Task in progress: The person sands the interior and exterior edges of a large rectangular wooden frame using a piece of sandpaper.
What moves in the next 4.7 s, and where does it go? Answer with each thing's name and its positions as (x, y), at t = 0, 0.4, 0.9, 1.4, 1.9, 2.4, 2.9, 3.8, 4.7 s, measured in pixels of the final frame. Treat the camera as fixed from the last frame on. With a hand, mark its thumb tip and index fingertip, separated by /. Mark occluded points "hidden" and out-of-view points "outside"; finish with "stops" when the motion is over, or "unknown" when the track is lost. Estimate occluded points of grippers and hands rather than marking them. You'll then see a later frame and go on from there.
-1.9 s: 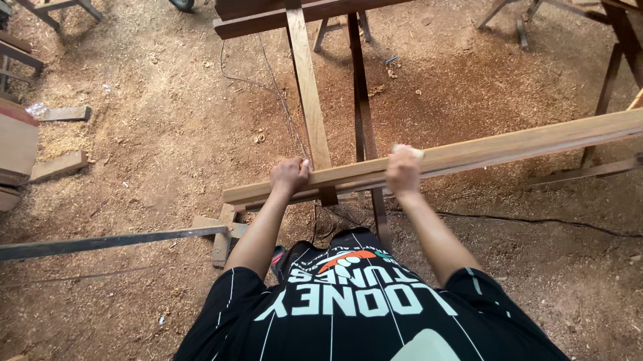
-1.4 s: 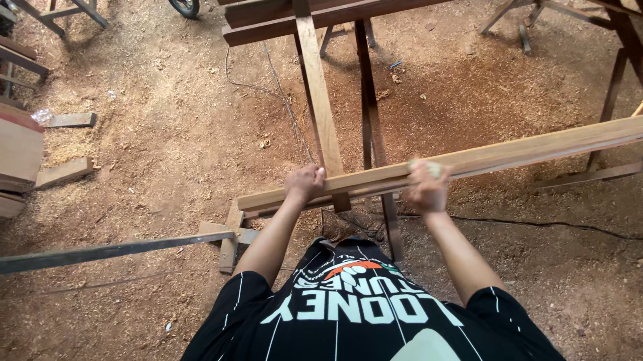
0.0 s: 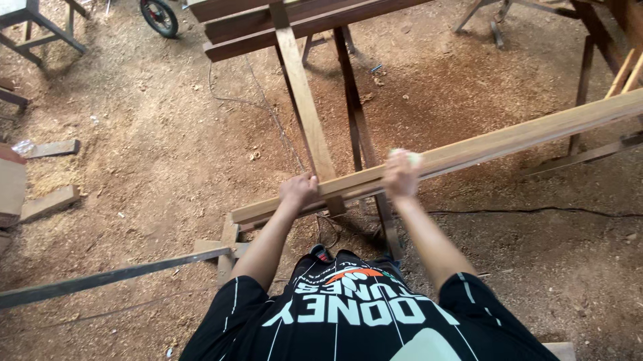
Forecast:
pale green sandpaper piece: (410, 158) (442, 161) (406, 168) (420, 158) (469, 140) (520, 126) (467, 150) (512, 142) (467, 147)
left hand: (314, 176)/(311, 179) (315, 180)/(310, 179) (363, 158)/(360, 153) (377, 158)/(369, 161) (374, 155)/(364, 159) (377, 154)/(364, 154) (373, 156)/(362, 159) (373, 158)/(363, 166) (425, 134)/(417, 131)
right hand: (393, 159)/(390, 159) (433, 161)/(428, 161) (405, 174)/(400, 170) (419, 160)/(413, 167) (455, 143)/(448, 146) (507, 127)/(499, 130) (471, 150)/(462, 146) (484, 142)/(478, 141) (466, 153)/(458, 150)

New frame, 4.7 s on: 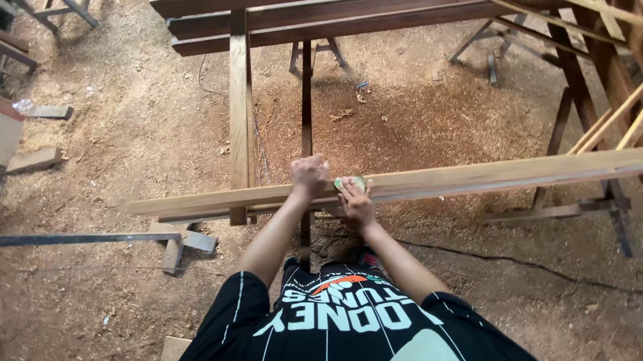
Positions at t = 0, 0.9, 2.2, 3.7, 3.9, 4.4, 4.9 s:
pale green sandpaper piece: (351, 185) (449, 167) (497, 167) (489, 158) (493, 168) (514, 158) (556, 153)
left hand: (323, 164)/(321, 160) (337, 174)/(330, 176) (336, 169)/(331, 176) (440, 166)/(436, 155) (442, 163)/(432, 157) (456, 166)/(438, 157) (448, 158)/(441, 159)
right hand: (346, 191)/(343, 186) (438, 172)/(434, 171) (479, 164)/(475, 163) (479, 161)/(474, 162) (494, 169)/(482, 170) (507, 163)/(503, 162) (540, 150)/(533, 153)

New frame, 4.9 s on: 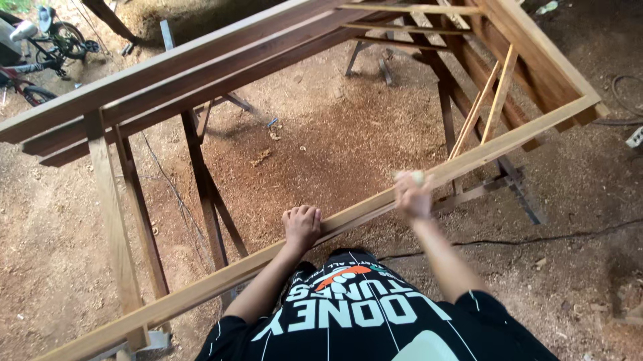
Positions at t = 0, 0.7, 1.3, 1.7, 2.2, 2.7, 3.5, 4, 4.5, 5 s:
pale green sandpaper piece: (412, 178) (398, 183) (408, 178) (456, 158) (452, 168) (430, 181) (452, 153) (475, 146) (474, 156) (465, 157)
left hand: (319, 212)/(317, 212) (354, 200)/(345, 192) (353, 198)/(347, 198) (356, 199)/(347, 202) (357, 202)/(347, 208) (358, 202)/(349, 206) (365, 195)/(359, 193) (389, 183)/(381, 183) (391, 185)/(383, 185) (427, 167)/(416, 163)
right hand: (397, 178)/(395, 181) (405, 175)/(403, 188) (406, 180)/(405, 188) (441, 159)/(437, 167) (440, 169)/(438, 169) (420, 185)/(417, 183) (434, 153)/(429, 163) (466, 152)/(457, 154) (469, 159)/(459, 157) (469, 160)/(459, 158)

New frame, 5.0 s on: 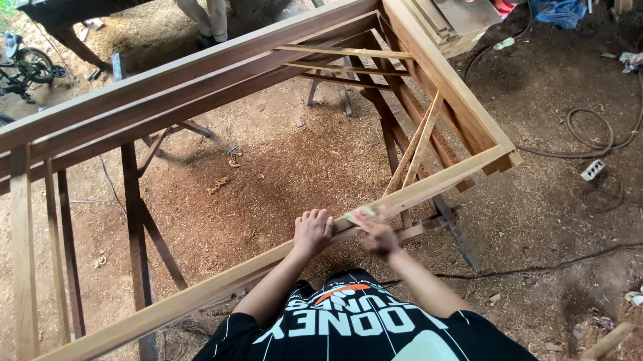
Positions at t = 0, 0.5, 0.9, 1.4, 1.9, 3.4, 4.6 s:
pale green sandpaper piece: (361, 214) (373, 202) (411, 185) (418, 187) (408, 196) (396, 196) (436, 178)
left hand: (331, 220)/(325, 214) (332, 219)/(325, 218) (333, 217)/(326, 219) (334, 218)/(326, 221) (337, 220)/(324, 223) (357, 214)/(349, 205) (384, 190)/(370, 190)
right hand: (363, 218)/(358, 214) (368, 205)/(366, 207) (395, 185)/(394, 193) (408, 191)/(404, 192) (408, 195)/(411, 199) (392, 197)/(389, 201) (431, 187)/(430, 181)

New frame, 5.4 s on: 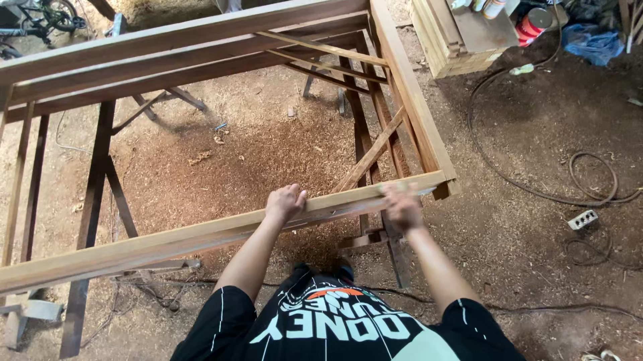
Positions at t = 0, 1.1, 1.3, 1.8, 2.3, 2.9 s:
pale green sandpaper piece: (396, 189) (368, 193) (399, 180) (406, 180) (411, 185) (431, 174)
left hand: (306, 193)/(296, 196) (304, 194)/(297, 199) (305, 192)/(298, 198) (309, 192)/(298, 195) (358, 184)/(352, 175) (362, 177)/(351, 182)
right hand: (385, 196)/(380, 187) (366, 190)/(365, 188) (380, 178)/(379, 177) (391, 182)/(390, 183) (396, 188)/(396, 183) (413, 176)/(413, 173)

